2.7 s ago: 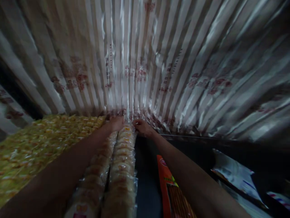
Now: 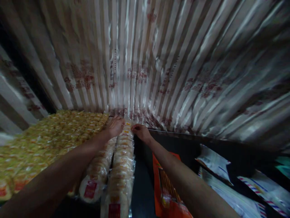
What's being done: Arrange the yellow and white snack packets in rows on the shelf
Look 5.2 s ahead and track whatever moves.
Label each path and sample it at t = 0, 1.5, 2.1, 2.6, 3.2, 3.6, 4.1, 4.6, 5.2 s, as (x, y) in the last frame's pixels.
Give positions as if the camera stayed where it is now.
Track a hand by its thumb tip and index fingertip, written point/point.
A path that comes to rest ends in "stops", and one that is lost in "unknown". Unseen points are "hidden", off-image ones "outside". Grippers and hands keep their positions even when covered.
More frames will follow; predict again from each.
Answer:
left hand: (122, 125)/(124, 126) (119, 130)/(121, 131) (120, 129)/(121, 131) (122, 134)/(121, 136) (121, 132)/(122, 134) (121, 136)/(121, 138) (122, 137)/(122, 138) (123, 142)/(120, 144) (119, 147)/(119, 147)
right hand: (132, 129)/(132, 130) (130, 139)/(130, 141) (130, 140)/(130, 141) (130, 137)/(130, 138) (130, 140)/(128, 140) (132, 138)/(134, 138) (131, 144)/(130, 146) (129, 151)/(132, 154) (130, 149)/(130, 151)

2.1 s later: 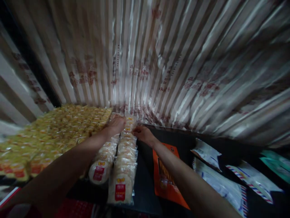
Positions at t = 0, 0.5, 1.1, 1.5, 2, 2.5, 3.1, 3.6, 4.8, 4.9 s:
left hand: (123, 124)/(124, 125) (125, 127)/(124, 129) (124, 126)/(125, 128) (124, 130)/(124, 132) (125, 130)/(126, 131) (126, 134)/(124, 136) (124, 139)/(123, 139) (125, 139)/(125, 139) (122, 151)/(120, 152) (120, 150)/(119, 152)
right hand: (133, 133)/(132, 134) (133, 130)/(133, 131) (133, 133)/(131, 133) (135, 131)/(136, 131) (133, 137)/(133, 138) (133, 143)/(135, 145) (133, 141)/(133, 142) (134, 147)/(133, 150) (133, 150)/(134, 156) (134, 150)/(135, 155)

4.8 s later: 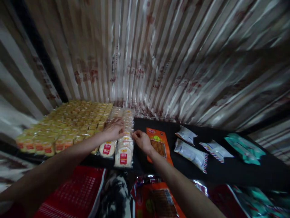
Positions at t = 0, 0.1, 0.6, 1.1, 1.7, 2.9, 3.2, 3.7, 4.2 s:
left hand: (124, 133)/(122, 134) (123, 132)/(122, 134) (124, 132)/(123, 134) (117, 170)/(122, 164) (117, 173)/(122, 165) (119, 173)/(125, 162) (121, 176)/(126, 166) (142, 176)/(147, 168) (153, 162)/(155, 155)
right hand: (132, 133)/(133, 137) (133, 133)/(134, 137) (133, 141)/(135, 143) (134, 139)/(136, 140) (128, 158)/(130, 160) (129, 158)/(131, 157) (133, 157)/(133, 155) (158, 156)/(157, 150) (159, 159)/(157, 154)

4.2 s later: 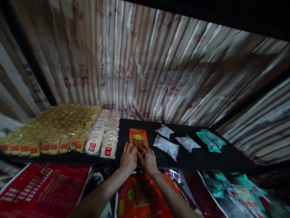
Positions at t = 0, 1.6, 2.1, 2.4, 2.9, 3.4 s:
orange snack stick packet: (138, 142) (128, 121) (127, 122) (127, 121) (128, 122) (128, 125)
left hand: (134, 154)/(136, 149) (132, 134)/(131, 128) (132, 135)/(130, 128) (132, 135)/(130, 129) (135, 136)/(133, 130) (147, 166)/(153, 163)

